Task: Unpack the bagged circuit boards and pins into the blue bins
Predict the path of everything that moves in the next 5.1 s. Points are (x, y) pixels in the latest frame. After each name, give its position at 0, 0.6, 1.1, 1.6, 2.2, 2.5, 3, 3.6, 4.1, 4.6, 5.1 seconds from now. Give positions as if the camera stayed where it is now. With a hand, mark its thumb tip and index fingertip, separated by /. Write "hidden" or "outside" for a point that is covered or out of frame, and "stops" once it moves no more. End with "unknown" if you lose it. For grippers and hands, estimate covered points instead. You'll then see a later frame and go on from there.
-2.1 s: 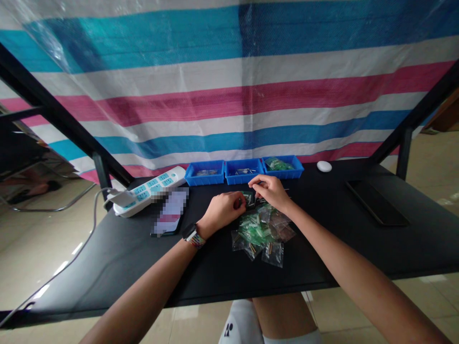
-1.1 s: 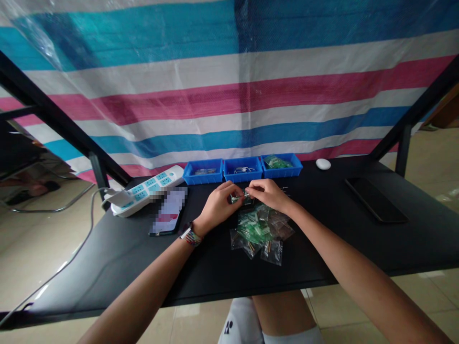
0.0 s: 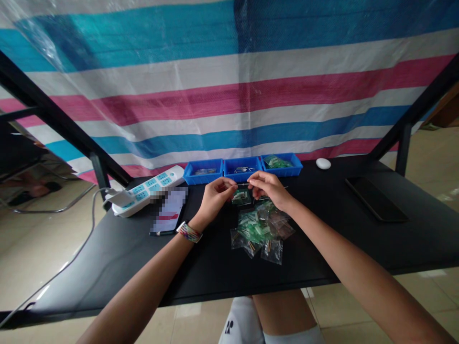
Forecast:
thin metal pin: (242, 184) (246, 183) (255, 168) hidden hidden hidden hidden hidden hidden hidden hidden
left hand: (239, 187)/(235, 187) (240, 193)/(235, 186) (238, 207)/(241, 204) (238, 207)/(240, 208) (239, 192)/(239, 194) (241, 193)/(238, 192) (238, 186)/(235, 196) (240, 189)/(237, 192) (235, 184)/(236, 195) (241, 189)/(235, 191) (241, 189)/(235, 190)
right hand: (249, 182)/(249, 182) (252, 181)/(255, 180) (263, 171)/(258, 171) (261, 178)/(255, 179) (246, 183)/(246, 188) (247, 185)/(248, 184) (247, 189)/(246, 188) (246, 183)/(249, 185) (245, 189)/(248, 188) (247, 186)/(249, 182) (248, 184)/(250, 184)

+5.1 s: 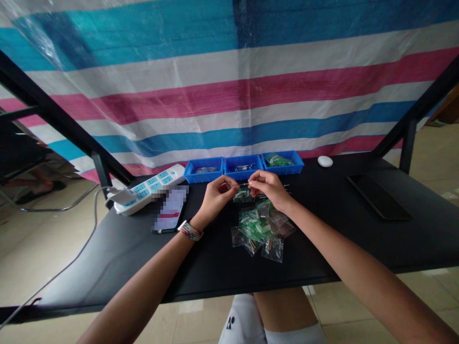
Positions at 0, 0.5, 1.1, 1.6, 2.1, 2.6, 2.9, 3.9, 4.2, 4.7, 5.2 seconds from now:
thin metal pin: (244, 184) (253, 167) hidden hidden hidden hidden hidden hidden hidden hidden hidden
thin metal pin: hidden hidden (253, 192) (253, 191) (243, 188) (244, 185) (243, 185) (241, 185) (242, 184) (250, 173) hidden
small bag of green circuit boards: (243, 195) (243, 195) (243, 195) (243, 195) (243, 195) (243, 195) (243, 195) (243, 195) (243, 195) (243, 195) (247, 205)
left hand: (241, 187)/(236, 188) (240, 195)/(240, 197) (240, 198)/(242, 198) (242, 200)/(243, 203) (240, 186)/(238, 197) (241, 189)/(233, 191) (241, 188)/(233, 188) (238, 185)/(235, 191) (239, 187)/(235, 187) (235, 190)/(235, 188) (243, 203)/(247, 198)
right hand: (248, 182)/(250, 182) (258, 169)/(259, 168) (261, 190)/(254, 193) (260, 189)/(258, 191) (249, 190)/(250, 190) (249, 178)/(249, 186) (246, 183)/(249, 190) (245, 187)/(248, 183) (247, 183)/(250, 182) (254, 174)/(256, 175) (260, 177)/(254, 178)

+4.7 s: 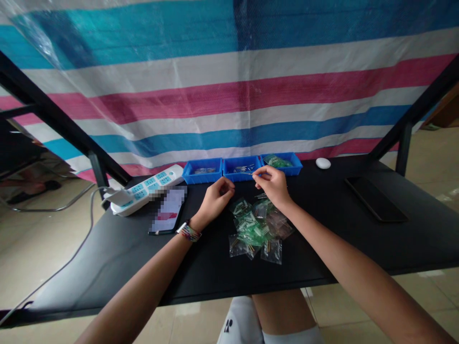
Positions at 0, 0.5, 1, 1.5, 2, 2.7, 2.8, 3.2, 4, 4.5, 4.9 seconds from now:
small bag of green circuit boards: (242, 208) (244, 207) (237, 199) (237, 190) (243, 187) (247, 187) (249, 185) (290, 156) (280, 161) stops
small clear plastic bag of parts: hidden hidden hidden hidden hidden hidden hidden (260, 209) (260, 209) (252, 211) (247, 195)
left hand: (234, 191)/(234, 189) (241, 205)/(246, 199) (235, 192)/(234, 188) (231, 184)/(223, 183) (233, 182)/(236, 196) (240, 189)/(238, 189) (239, 187)/(236, 189) (250, 210)/(254, 206) (258, 221)/(260, 209) (257, 221)/(258, 210) (248, 196)/(248, 194)
right hand: (253, 175)/(254, 176) (259, 178)/(252, 179) (254, 181)/(250, 181) (239, 194)/(241, 190) (250, 185)/(241, 189) (242, 189)/(240, 185) (244, 184)/(243, 181) (288, 155)/(282, 151) (273, 164)/(274, 154) (267, 169)/(263, 161) (262, 172)/(257, 169)

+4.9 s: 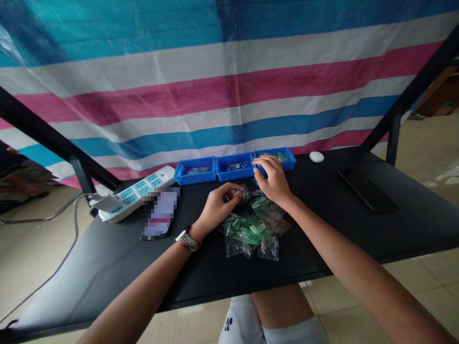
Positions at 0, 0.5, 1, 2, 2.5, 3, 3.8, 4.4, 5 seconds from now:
small clear plastic bag of parts: (242, 194) (236, 187) (238, 188) (234, 184) (235, 189) (205, 168) (202, 173) (197, 171) (197, 171)
thin metal pin: hidden hidden hidden hidden hidden hidden hidden (269, 175) (239, 191)
left hand: (242, 195)/(242, 192) (237, 187)/(231, 188) (227, 181)/(232, 194) (232, 187)/(235, 185) (233, 186)/(232, 188) (202, 169)/(200, 175) (205, 175)/(205, 176) (219, 180)/(219, 181) (237, 190)/(233, 201)
right hand: (256, 169)/(251, 167) (238, 193)/(239, 191) (241, 184)/(240, 184) (240, 178)/(238, 181) (237, 188)/(233, 184) (269, 173)/(267, 175) (284, 183)/(279, 182) (274, 177)/(273, 177) (246, 191)/(248, 193)

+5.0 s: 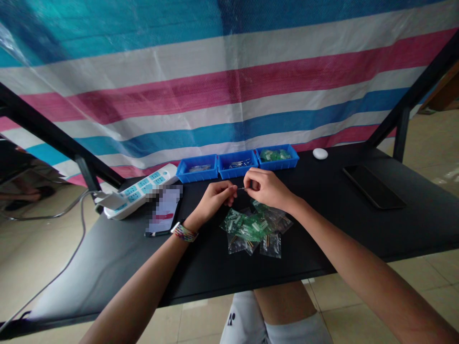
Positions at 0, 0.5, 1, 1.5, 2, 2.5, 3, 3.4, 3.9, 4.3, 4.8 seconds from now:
thin metal pin: (241, 188) (240, 185) (238, 184) (237, 184) (239, 181) (248, 163) hidden hidden hidden hidden hidden
thin metal pin: hidden hidden hidden hidden hidden hidden hidden (255, 190) (255, 192) (254, 191) (239, 190)
left hand: (239, 187)/(235, 199) (240, 189)/(230, 194) (236, 186)/(232, 192) (232, 183)/(231, 191) (236, 186)/(232, 186) (234, 185)/(231, 181) (233, 187)/(232, 184) (233, 187)/(233, 185) (236, 188)/(235, 188) (236, 189)/(236, 188) (237, 186)/(236, 195)
right hand: (248, 189)/(250, 190) (242, 177)/(245, 183) (240, 183)/(244, 186) (240, 187)/(243, 184) (243, 181)/(246, 180) (252, 166)/(252, 166) (261, 184)/(258, 186) (264, 190)/(260, 190) (263, 193)/(260, 192) (262, 192)/(260, 192) (246, 190)/(244, 193)

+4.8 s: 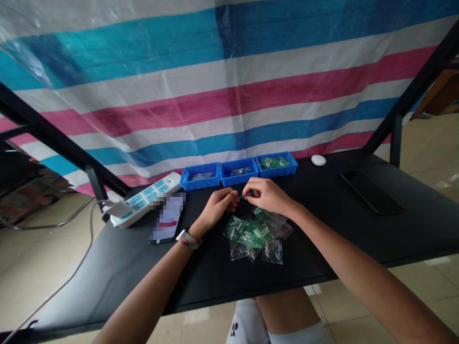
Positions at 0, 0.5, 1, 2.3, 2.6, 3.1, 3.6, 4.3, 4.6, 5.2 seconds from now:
thin metal pin: (241, 197) (241, 190) (239, 189) (242, 189) (249, 171) hidden hidden hidden hidden hidden
thin metal pin: hidden hidden hidden hidden hidden hidden (253, 196) (245, 194) (242, 195) (241, 189)
left hand: (239, 192)/(237, 202) (241, 193)/(235, 196) (237, 192)/(231, 189) (239, 194)/(234, 192) (243, 202)/(248, 201) (246, 209)/(255, 204) (243, 206)/(250, 202) (238, 193)/(238, 203) (239, 194)/(237, 203) (237, 192)/(234, 193)
right hand: (247, 197)/(245, 199) (245, 190)/(247, 189) (243, 189)/(248, 191) (247, 188)/(250, 187) (254, 170)/(257, 171) (258, 168)/(257, 170) (258, 188)/(258, 191) (253, 193)/(252, 196) (251, 194)/(251, 197) (244, 185)/(248, 193)

